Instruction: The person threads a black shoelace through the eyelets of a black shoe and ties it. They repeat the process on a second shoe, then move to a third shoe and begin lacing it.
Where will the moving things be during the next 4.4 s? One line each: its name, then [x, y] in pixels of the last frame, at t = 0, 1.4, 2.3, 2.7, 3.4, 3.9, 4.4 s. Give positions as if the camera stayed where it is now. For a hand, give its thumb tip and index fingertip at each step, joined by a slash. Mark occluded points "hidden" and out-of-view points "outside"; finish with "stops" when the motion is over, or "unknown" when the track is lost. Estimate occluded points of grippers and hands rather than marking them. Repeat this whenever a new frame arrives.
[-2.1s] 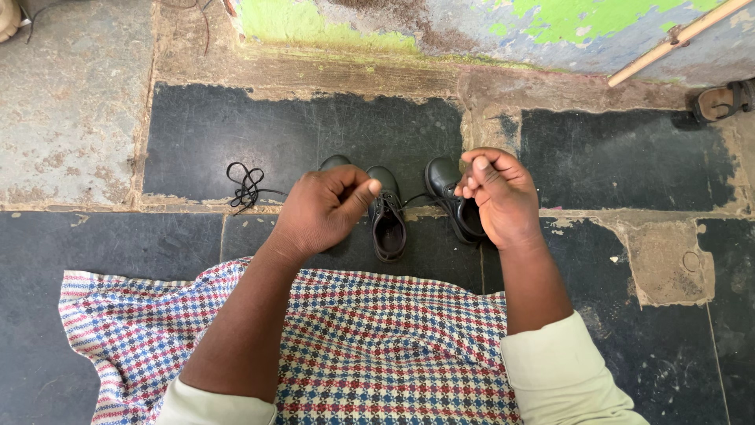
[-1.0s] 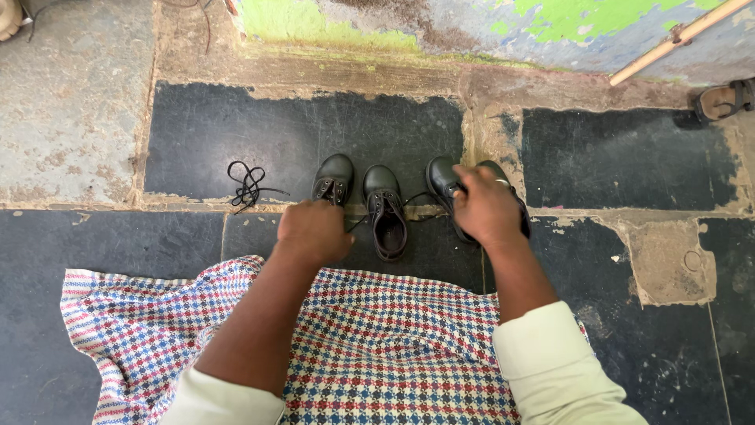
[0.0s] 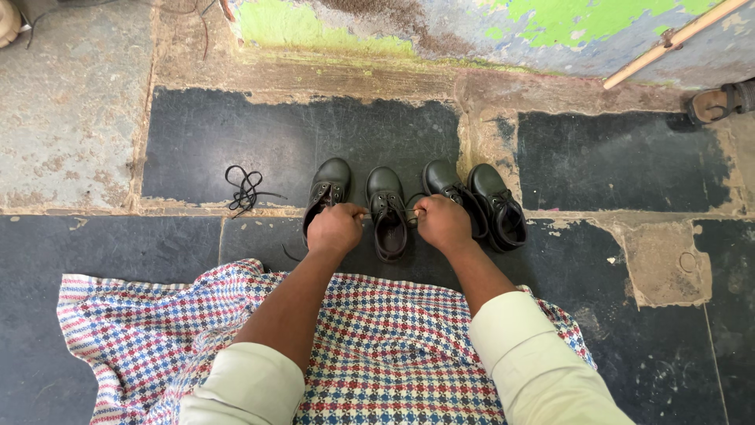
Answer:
black shoe: [387, 214] [396, 208] [388, 238] [388, 239] [389, 237] [377, 216] [375, 218]
left hand: [360, 217]/[363, 213] [383, 215]/[388, 218] [390, 216]/[388, 220] [388, 216]/[384, 223] [378, 221]/[372, 225] [382, 215]/[382, 219] [379, 212]/[375, 217]
right hand: [418, 211]/[417, 213] [389, 229]/[390, 224] [392, 209]/[387, 211] [388, 208]/[384, 211] [387, 212]/[382, 215] [407, 192]/[403, 182] [389, 218]/[393, 214]

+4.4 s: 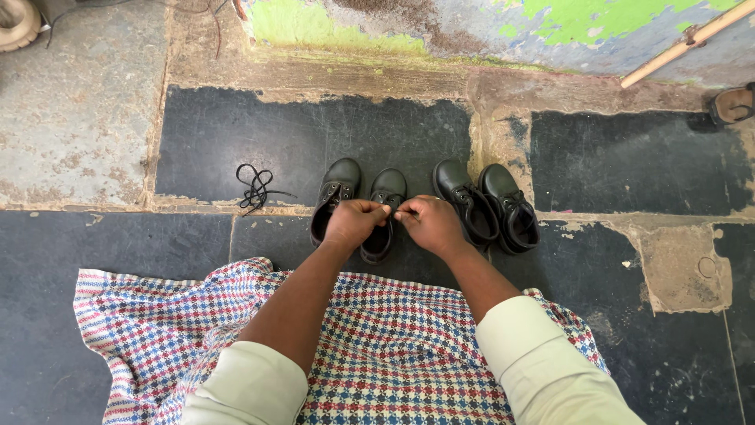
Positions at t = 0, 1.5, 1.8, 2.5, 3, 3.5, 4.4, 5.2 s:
black shoe: [383, 216] [389, 212] [387, 214] [387, 214] [387, 214] [388, 208] [406, 104] [404, 119]
black shoe: [334, 198] [334, 198] [334, 198] [334, 198] [334, 198] [334, 198] [334, 198] [352, 198]
black shoelace: [390, 207] [392, 203] [391, 203] [386, 205] [393, 203] [405, 106] stops
left hand: [388, 210]/[384, 215] [381, 217]/[369, 214] [373, 215]/[364, 209] [308, 192]/[295, 200] [385, 216]/[381, 215] [374, 236]/[363, 225] [400, 125]/[387, 122] [344, 218]/[333, 210]
right hand: [397, 216]/[402, 213] [418, 216]/[420, 219] [420, 213]/[422, 215] [419, 213]/[422, 213] [418, 211]/[420, 209] [385, 240]/[407, 206] [414, 128]/[431, 113] [361, 239]/[369, 208]

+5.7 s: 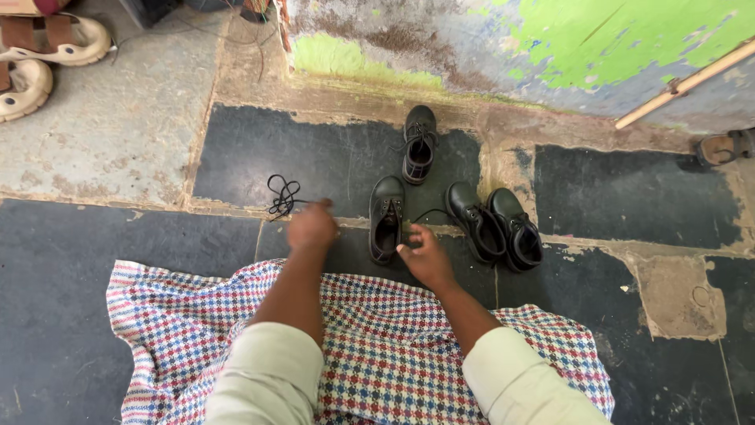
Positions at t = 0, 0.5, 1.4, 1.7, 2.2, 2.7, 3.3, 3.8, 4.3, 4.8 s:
black shoelace: [283, 197] [287, 191] [339, 214] [333, 212] [336, 204] [340, 201] [343, 200] [343, 200] [349, 201] [406, 219]
left hand: [327, 223]/[329, 206] [310, 212]/[309, 213] [377, 225]/[379, 218] [378, 221]/[374, 218] [386, 230]/[383, 229] [390, 227]/[387, 225] [391, 226]/[387, 225] [393, 226]/[389, 224] [387, 233]/[388, 222] [379, 224]/[371, 214]
right hand: [400, 248]/[414, 226] [399, 234]/[411, 223] [416, 238]/[422, 224] [409, 241]/[412, 231] [393, 237]/[401, 227] [396, 232]/[399, 223] [395, 234]/[399, 224] [400, 230]/[398, 224] [417, 221]/[414, 221] [466, 210]/[465, 213]

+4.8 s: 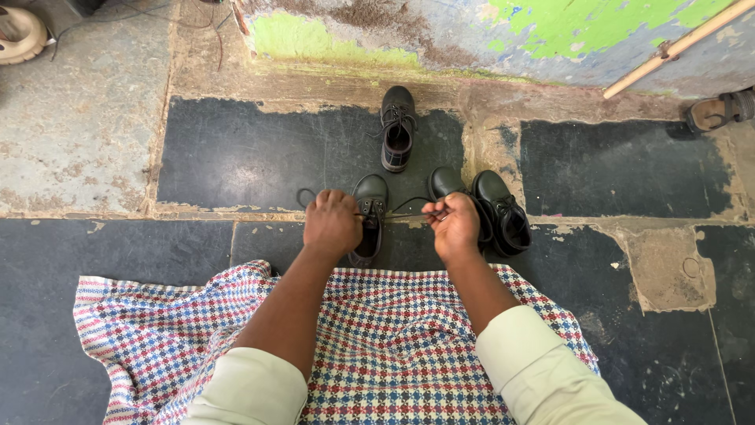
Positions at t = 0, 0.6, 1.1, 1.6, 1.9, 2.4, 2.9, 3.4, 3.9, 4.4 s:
black shoelace: [383, 216] [395, 216] [382, 218] [381, 219] [384, 217] [383, 214] [370, 215] [362, 216] [362, 215] [377, 215]
left hand: [358, 218]/[350, 207] [356, 234]/[350, 226] [357, 227]/[345, 228] [360, 233]/[351, 227] [352, 239]/[348, 223] [356, 225]/[348, 214] [366, 239]/[351, 225] [368, 240]/[351, 227] [368, 240]/[352, 226] [364, 227]/[357, 218]
right hand: [450, 197]/[449, 200] [457, 181]/[457, 177] [402, 206]/[401, 202] [402, 209]/[402, 202] [406, 203]/[406, 195] [411, 199]/[410, 191] [381, 212]/[380, 187] [373, 213]/[357, 189] [377, 210]/[356, 187] [389, 209]/[400, 182]

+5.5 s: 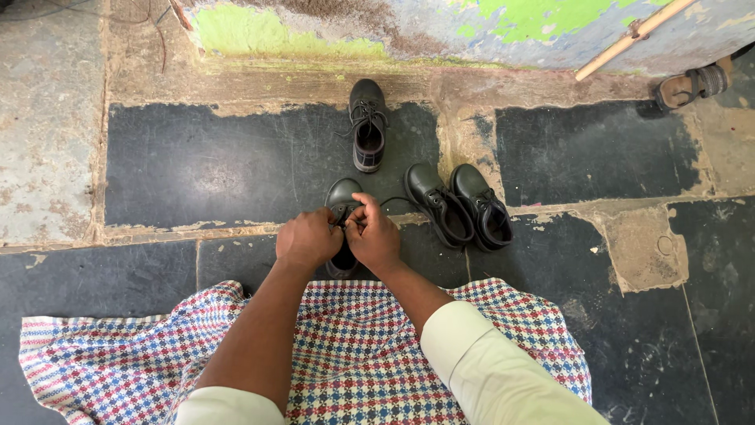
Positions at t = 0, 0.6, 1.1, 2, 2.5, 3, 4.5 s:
right hand: [349, 222]/[356, 194] [362, 214]/[373, 188] [395, 224]/[434, 208] [417, 214]/[465, 204] [413, 219]/[456, 213] [412, 218]/[443, 208] [398, 216]/[441, 194]

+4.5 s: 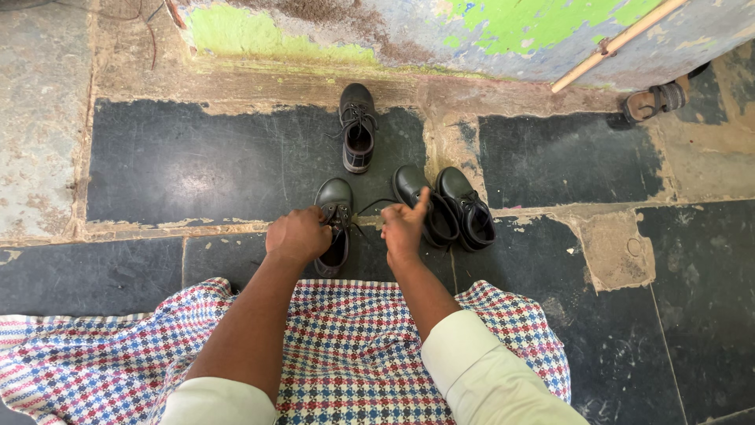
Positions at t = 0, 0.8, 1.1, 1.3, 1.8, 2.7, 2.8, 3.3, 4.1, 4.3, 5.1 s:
black shoelace: [342, 220] [342, 220] [342, 220] [342, 220] [342, 220] [342, 220] [342, 220] [341, 219] [341, 218] [336, 220] [324, 222]
left hand: [326, 230]/[319, 218] [327, 231]/[320, 219] [327, 232]/[319, 220] [327, 232]/[319, 218] [327, 232]/[319, 219] [327, 232]/[319, 219] [327, 233]/[319, 218] [334, 238]/[319, 219] stops
right hand: [386, 213]/[428, 192] [377, 228]/[409, 218] [369, 232]/[394, 215] [373, 229]/[408, 209] [400, 215]/[443, 206] [386, 221]/[413, 204] [380, 219]/[402, 201] [348, 229]/[352, 208] [356, 218]/[365, 192] [347, 216]/[346, 186] [335, 225]/[301, 189]

